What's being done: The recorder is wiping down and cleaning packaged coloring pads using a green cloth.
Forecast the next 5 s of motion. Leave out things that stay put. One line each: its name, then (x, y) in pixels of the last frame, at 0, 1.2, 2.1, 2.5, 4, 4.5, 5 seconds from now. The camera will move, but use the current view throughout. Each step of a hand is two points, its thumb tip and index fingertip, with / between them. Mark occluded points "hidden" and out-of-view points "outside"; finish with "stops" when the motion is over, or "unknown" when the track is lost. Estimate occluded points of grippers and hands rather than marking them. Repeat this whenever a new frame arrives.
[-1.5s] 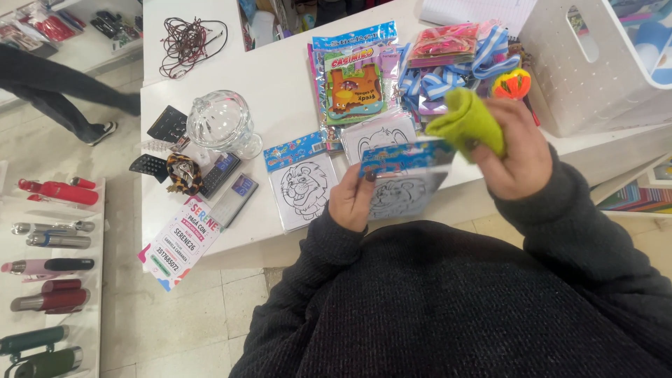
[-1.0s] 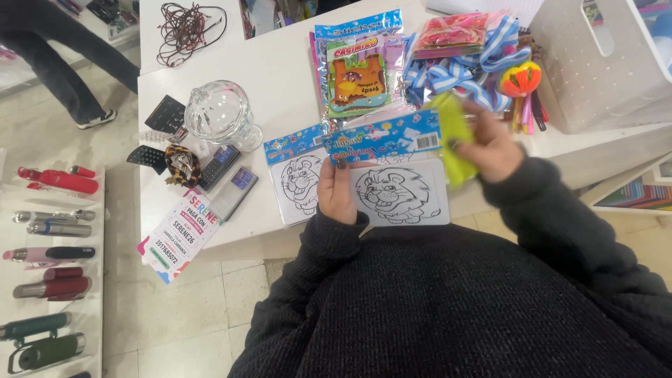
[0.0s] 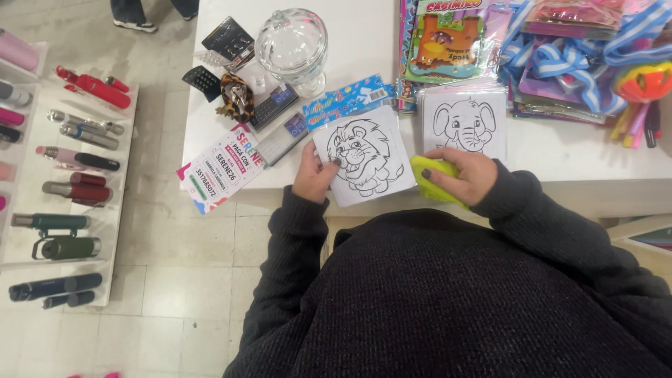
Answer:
green cloth: (435, 178) (452, 179) (499, 170) (512, 166) (479, 154) (521, 138) (545, 165)
elephant coloring pack: (465, 128) (465, 128) (476, 118) (482, 113) (484, 100) (475, 122) (487, 153)
left hand: (335, 163)/(321, 136) (409, 188)/(409, 146) (454, 156)/(442, 118) (447, 137)/(434, 107) (446, 140)/(456, 116) (443, 149)/(456, 132) (457, 157)/(467, 144)
right hand: (430, 175)/(429, 159) (452, 198)/(454, 164) (504, 173)/(511, 135) (518, 170)/(520, 129) (494, 174)/(471, 159) (527, 167)/(523, 134) (550, 174)/(552, 138)

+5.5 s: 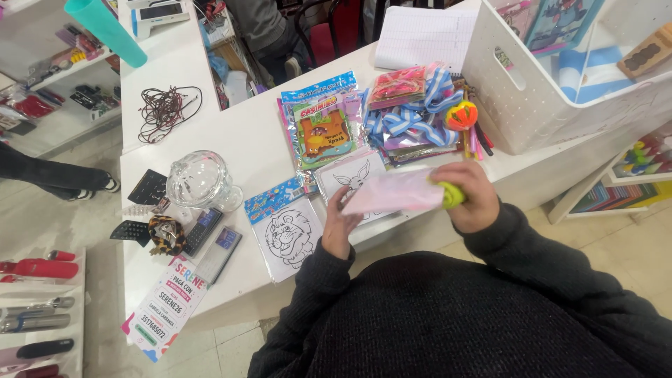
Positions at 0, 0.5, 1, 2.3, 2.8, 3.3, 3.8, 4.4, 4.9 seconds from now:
green cloth: (450, 194) (444, 187) (448, 172) (421, 174) (443, 172) (498, 147) (494, 169) (516, 175) (485, 187)
elephant coloring pack: (395, 193) (394, 189) (363, 184) (360, 189) (385, 181) (423, 175) (443, 167) (470, 179) (492, 206)
left hand: (353, 212)/(344, 187) (375, 235)/(365, 197) (346, 210)/(344, 198) (361, 223)/(357, 206) (384, 215)/(384, 195) (404, 204)/(414, 188) (423, 196)/(430, 182) (445, 204)/(449, 192) (469, 220)/(473, 213)
right hand: (438, 192)/(435, 172) (436, 186)/(428, 173) (454, 191)/(447, 167) (433, 174)/(420, 154) (457, 169)/(440, 150) (508, 147)/(501, 118) (503, 184)/(487, 161) (532, 186)/(521, 160) (507, 202)/(486, 180)

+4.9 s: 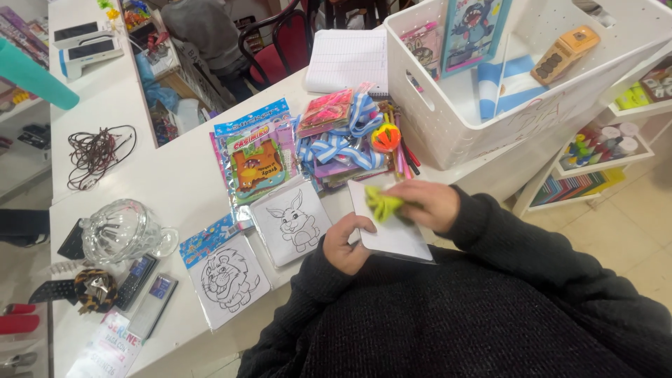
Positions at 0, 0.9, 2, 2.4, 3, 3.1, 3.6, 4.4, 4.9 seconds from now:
green cloth: (382, 204) (299, 205) (278, 266) (309, 225) (254, 264) (242, 261) (248, 260) (245, 270) (316, 234)
lion coloring pack with blue header: (225, 273) (225, 273) (221, 253) (227, 256) (213, 259) (208, 261) (221, 247) (205, 270) (199, 270)
elephant coloring pack: (388, 223) (267, 234) (240, 273) (269, 210) hidden hidden hidden hidden hidden
left hand: (369, 238)/(371, 231) (232, 271)/(242, 271) (200, 276)/(213, 271) (185, 278)/(194, 264) (169, 280)/(176, 264) (165, 285)/(167, 269) (190, 285)/(183, 269) (180, 289)/(150, 281) (263, 264)/(257, 238)
right hand: (403, 216)/(381, 198) (307, 203)/(284, 190) (268, 264)/(262, 257) (299, 222)/(290, 206) (248, 270)/(240, 256) (237, 276)/(235, 251) (243, 276)/(245, 252) (244, 285)/(243, 256) (312, 239)/(316, 219)

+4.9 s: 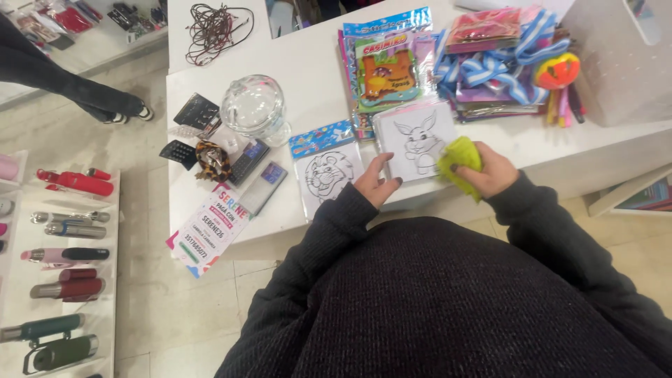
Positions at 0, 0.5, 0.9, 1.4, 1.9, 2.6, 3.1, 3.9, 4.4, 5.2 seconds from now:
green cloth: (460, 165) (471, 163) (472, 156) (511, 76) (376, 153) (405, 166) (407, 177) (409, 190) (400, 186) (418, 178)
lion coloring pack with blue header: (328, 169) (328, 169) (328, 169) (328, 169) (328, 169) (328, 169) (328, 169) (329, 183) (325, 172) (335, 154)
rabbit coloring pack: (418, 141) (430, 135) (430, 128) (408, 127) (413, 162) (345, 200) (390, 197) (359, 162) (357, 153) (402, 136)
left hand: (398, 181)/(390, 154) (417, 172)/(400, 148) (403, 154)/(385, 137) (386, 146)/(389, 131) (370, 188)/(368, 160) (320, 227)/(319, 208) (356, 212)/(357, 197) (318, 203)/(292, 193) (301, 179)/(296, 174) (305, 178)/(302, 154)
right hand: (458, 169)/(463, 150) (471, 165)/(462, 142) (475, 160)/(461, 131) (512, 89)/(512, 55) (388, 186)/(370, 148) (413, 173)/(389, 166) (400, 173)/(380, 176) (395, 169)/(381, 171) (390, 161)/(379, 165) (418, 161)/(411, 153)

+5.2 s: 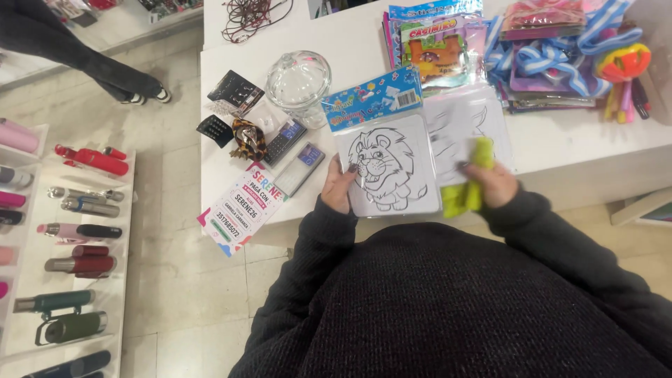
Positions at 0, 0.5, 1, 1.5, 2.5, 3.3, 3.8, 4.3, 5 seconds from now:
green cloth: (469, 181) (430, 168) (423, 163) (422, 169) (508, 161) (509, 155) (591, 67) (459, 145) (510, 90)
rabbit coloring pack: (480, 143) (480, 143) (480, 143) (480, 143) (470, 127) (469, 115) (460, 116) (461, 99) (427, 96)
left hand: (352, 172)/(350, 147) (348, 172)/(332, 146) (359, 165)/(343, 144) (363, 167)/(343, 161) (444, 157)/(430, 139) (436, 148)/(421, 136) (432, 129)/(431, 114) (426, 125)/(432, 106) (412, 123)/(399, 104)
right hand: (472, 164)/(463, 155) (421, 183)/(430, 146) (419, 174)/(427, 148) (414, 176)/(416, 150) (506, 162)/(503, 130) (513, 155)/(500, 124) (587, 81)/(569, 64) (462, 163)/(453, 122) (503, 107)/(505, 73)

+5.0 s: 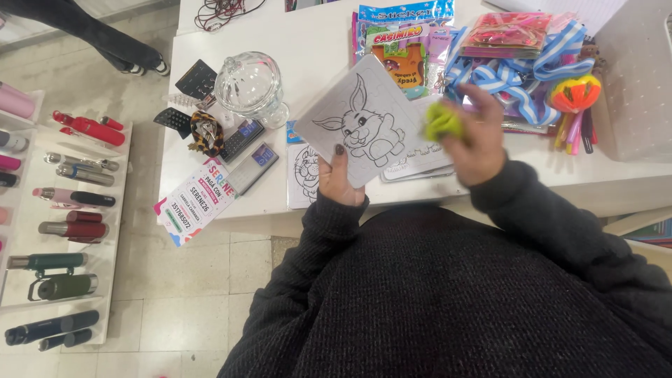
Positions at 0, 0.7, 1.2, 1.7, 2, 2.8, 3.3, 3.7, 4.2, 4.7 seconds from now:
green cloth: (444, 123) (447, 173) (449, 204) (416, 203) (413, 204) (411, 224) (368, 196) (369, 213) stops
lion coloring pack with blue header: (308, 168) (308, 168) (308, 168) (308, 168) (306, 165) (305, 159) (299, 156) (306, 162) (306, 154) (308, 155)
rabbit coloring pack: (363, 122) (421, 163) (400, 158) (366, 172) (365, 170) (380, 175) hidden hidden hidden hidden
left hand: (344, 150)/(336, 127) (386, 164)/(395, 159) (344, 175)/(328, 162) (281, 173)/(279, 162) (284, 170)/(287, 158) (285, 172)/(297, 152) (281, 171)/(282, 147) (293, 171)/(296, 155) (296, 175)/(289, 151) (295, 169)/(276, 146)
right hand: (439, 139)/(439, 105) (427, 174)/(413, 154) (416, 179)/(403, 172) (382, 177)/(372, 181) (383, 177)/(372, 177) (384, 194)/(373, 184) (344, 195)/(362, 170) (348, 187)/(348, 159) (346, 184)/(357, 145) (349, 196)/(350, 167)

